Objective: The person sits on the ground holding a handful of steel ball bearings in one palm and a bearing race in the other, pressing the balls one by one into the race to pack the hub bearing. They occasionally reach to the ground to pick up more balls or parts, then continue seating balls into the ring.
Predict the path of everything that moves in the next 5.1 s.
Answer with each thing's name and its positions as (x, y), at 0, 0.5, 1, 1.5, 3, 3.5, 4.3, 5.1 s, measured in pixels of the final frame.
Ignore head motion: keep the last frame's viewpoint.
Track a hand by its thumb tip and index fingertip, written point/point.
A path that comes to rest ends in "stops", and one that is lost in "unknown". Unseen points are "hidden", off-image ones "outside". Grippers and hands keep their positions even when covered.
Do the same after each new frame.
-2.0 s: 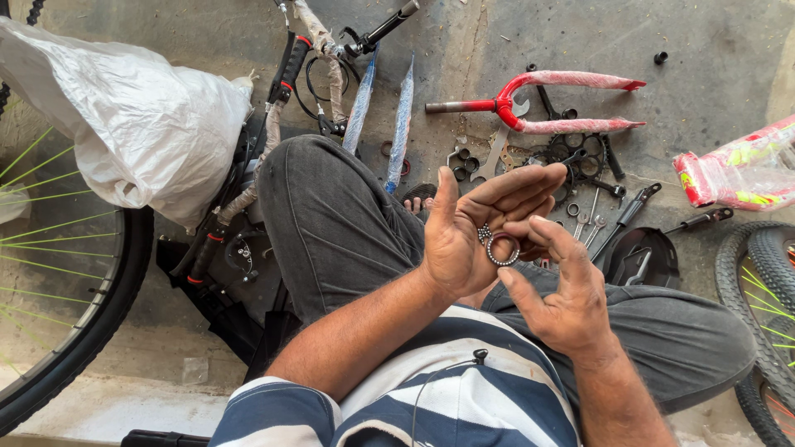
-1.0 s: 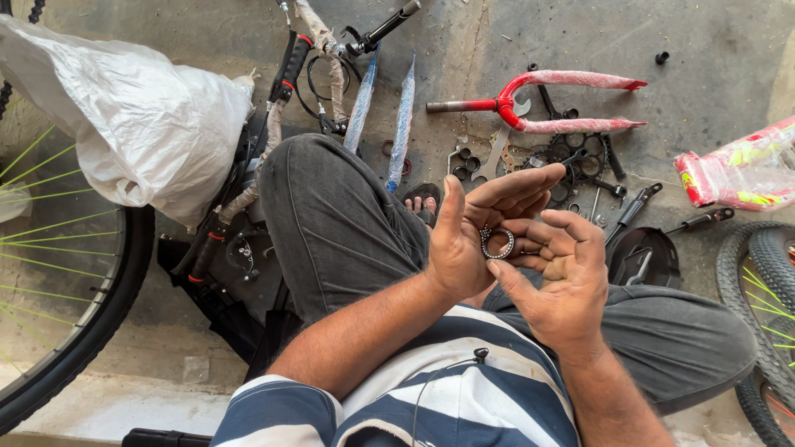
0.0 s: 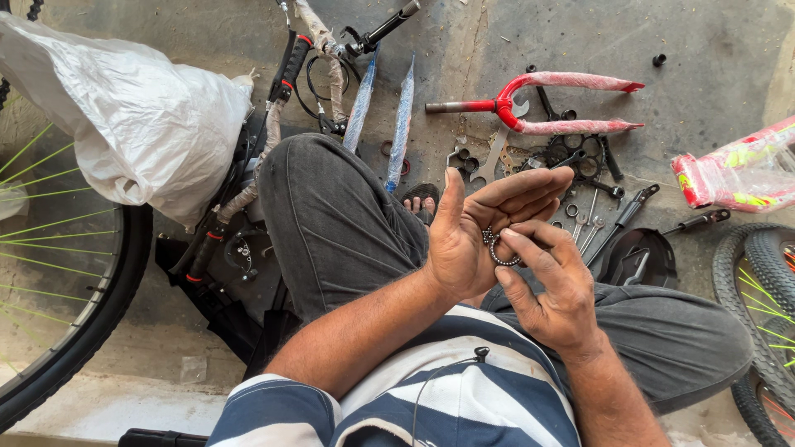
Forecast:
left hand: (443, 170)/(547, 171) (438, 170)/(541, 172) (431, 171)/(538, 173) (427, 165)/(535, 166) (438, 171)/(543, 171) (446, 177)/(541, 177) (437, 172)/(541, 175) (432, 169)/(536, 172)
right hand: (499, 270)/(508, 237) (496, 268)/(504, 233) (492, 271)/(526, 217) (508, 274)/(559, 209) (498, 269)/(537, 218) (498, 270)/(537, 217) (495, 272)/(500, 244) (504, 271)/(556, 221)

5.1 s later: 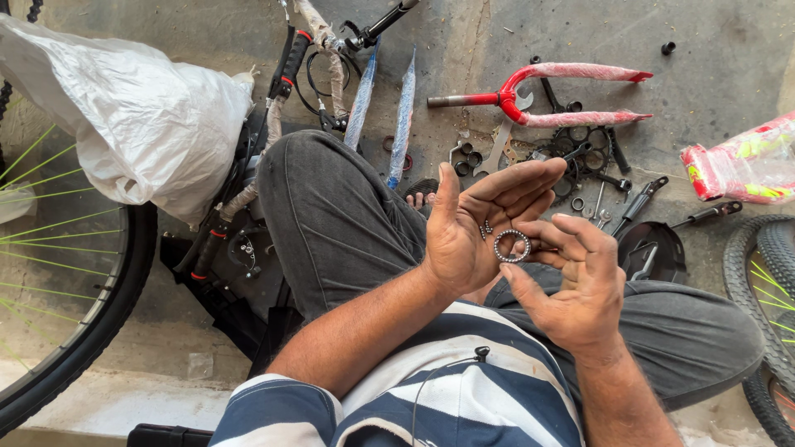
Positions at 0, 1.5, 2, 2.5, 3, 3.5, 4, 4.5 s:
steel bearing race ring: (512, 246) (510, 246) (521, 245) (517, 244) (514, 245) (633, 203) (573, 236) (560, 242)
handful of steel ball bearings: (486, 227) (492, 235) (494, 236) (495, 237) (494, 239) (496, 210) (465, 159) (442, 155)
left hand: (433, 165)/(539, 165) (447, 166)/(552, 173) (530, 228)/(559, 181) (449, 170)/(554, 169) (433, 168)/(553, 170) (435, 137)/(546, 152) (398, 88)/(495, 108) (352, 93)/(460, 92)
right hand: (507, 267)/(560, 215) (502, 265)/(505, 239) (509, 265)/(568, 225) (504, 262)/(525, 228) (501, 267)/(546, 213) (608, 228)/(695, 183) (564, 231)/(595, 221) (550, 248)/(581, 237)

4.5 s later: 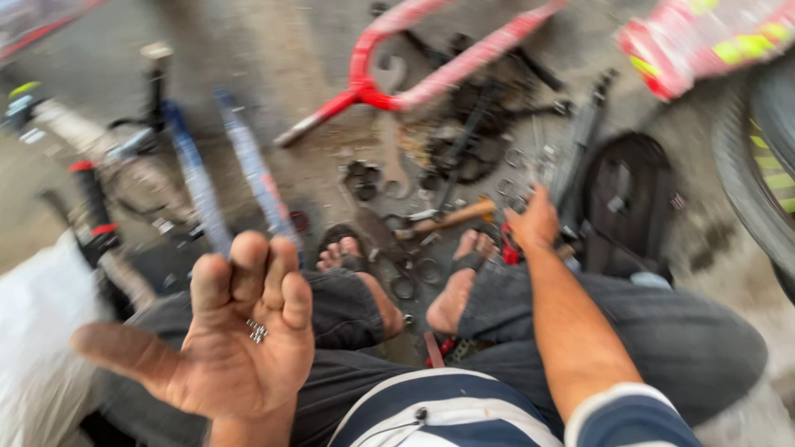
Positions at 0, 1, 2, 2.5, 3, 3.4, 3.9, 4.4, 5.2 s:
reddish bearing race ring: hidden hidden hidden (351, 244) (357, 397) (355, 417) (368, 440) (373, 430) (376, 415)
handful of steel ball bearings: (256, 330) (119, 330) (131, 301) (160, 298) (309, 401) (320, 444) outside outside outside
left hand: (88, 342)/(214, 267) outside/(67, 267) (15, 335)/(78, 223) (21, 302)/(102, 207) (174, 376)/(303, 308) (176, 422)/(315, 341) (189, 437)/(343, 359) (207, 419)/(350, 349) (213, 434)/(361, 346)
right hand: (506, 206)/(535, 177) (286, 208)/(279, 179) (278, 207)/(263, 179) (337, 252)/(339, 191) (376, 409)/(382, 367) (380, 428)/(370, 393) (385, 444)/(361, 445) (384, 441)/(361, 429) (395, 433)/(398, 387)

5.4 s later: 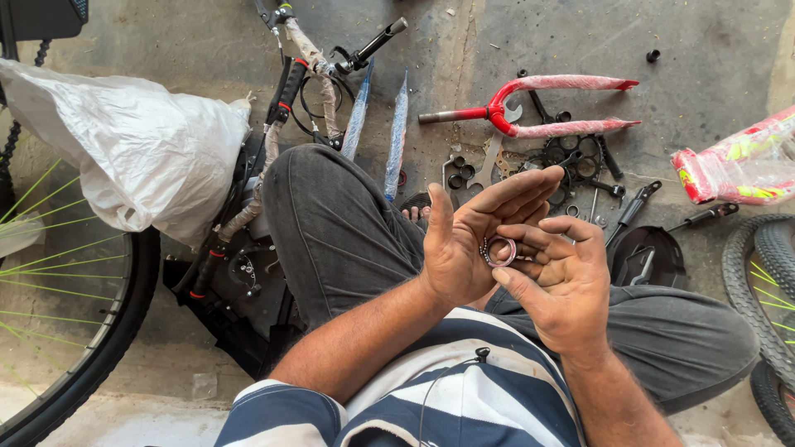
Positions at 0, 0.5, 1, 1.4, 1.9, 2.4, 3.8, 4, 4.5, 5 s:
reddish bearing race ring: (499, 251) (500, 255) (501, 242) (502, 233) (503, 223) (493, 231) (502, 234) (491, 236) (496, 241) (500, 248)
handful of steel ball bearings: (483, 250) (484, 251) hidden hidden hidden (473, 226) (478, 230) hidden hidden hidden
left hand: (419, 187)/(539, 171) (418, 182)/(538, 171) (416, 151)/(522, 141) (416, 145)/(519, 135) (416, 149)/(524, 140) (401, 162)/(516, 143) (411, 160)/(522, 157) (420, 163)/(527, 166) (416, 175)/(532, 166) (420, 181)/(530, 174)
right hand: (504, 274)/(544, 226) (498, 275)/(499, 249) (483, 195)/(480, 165) (482, 181)/(487, 143) (497, 236)/(535, 186) (495, 254)/(535, 202) (504, 255)/(534, 209) (497, 258)/(519, 211) (489, 261)/(494, 233) (489, 274)/(518, 227)

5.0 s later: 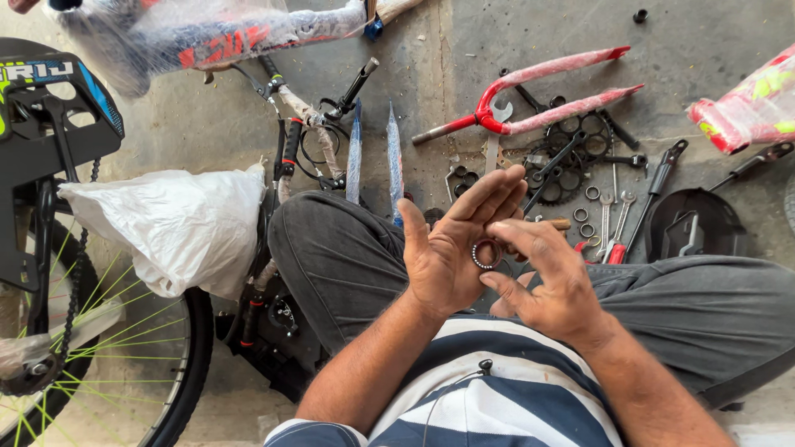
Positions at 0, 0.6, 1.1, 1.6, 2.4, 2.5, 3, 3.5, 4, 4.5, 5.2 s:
reddish bearing race ring: (486, 253) (489, 227) (503, 185) (512, 184) (511, 181) (511, 180) (517, 171) (522, 181) stops
left hand: (393, 206)/(501, 174) (415, 178)/(515, 171) (443, 134)/(524, 140) (453, 135)/(530, 149) (453, 134)/(530, 145) (453, 133)/(531, 144) (464, 129)/(540, 126) (469, 135)/(554, 138) (474, 135)/(562, 142) (470, 134)/(562, 142) (463, 134)/(558, 137)
right hand: (487, 281)/(499, 229) (629, 169)/(654, 148) (594, 205)/(600, 198) (584, 205)/(591, 196) (588, 202)/(589, 197) (592, 205)/(593, 200) (574, 169)/(584, 158) (530, 171)/(532, 153) (534, 170)/(531, 156) (548, 183)/(539, 165) (535, 190)/(548, 155)

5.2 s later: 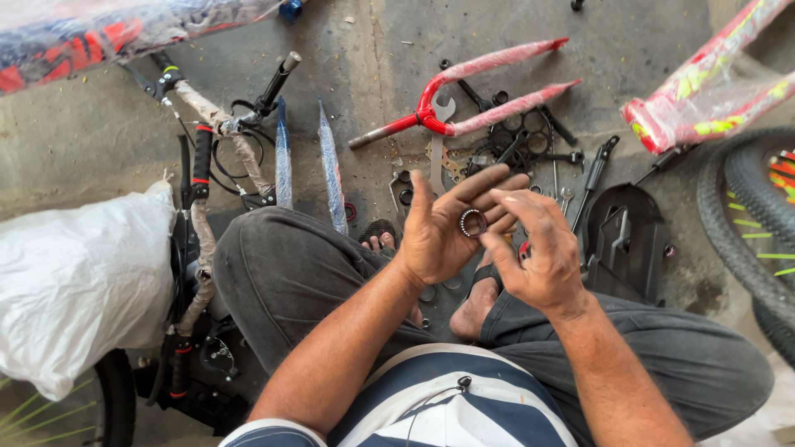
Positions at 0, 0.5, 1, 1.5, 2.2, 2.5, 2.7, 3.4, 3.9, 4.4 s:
reddish bearing race ring: (472, 222) (521, 216) (547, 213) (538, 210) stops
left hand: (405, 171)/(507, 168) (399, 175)/(458, 175) (396, 176)/(436, 187) stops
right hand: (487, 233)/(500, 201) (507, 212)/(533, 177) (533, 210)/(556, 188) (544, 215)/(554, 205) (533, 221)/(542, 208) (536, 218)/(545, 206) (543, 210)/(558, 202) (545, 195)/(558, 189) (550, 198)/(562, 192) (550, 203)/(557, 194)

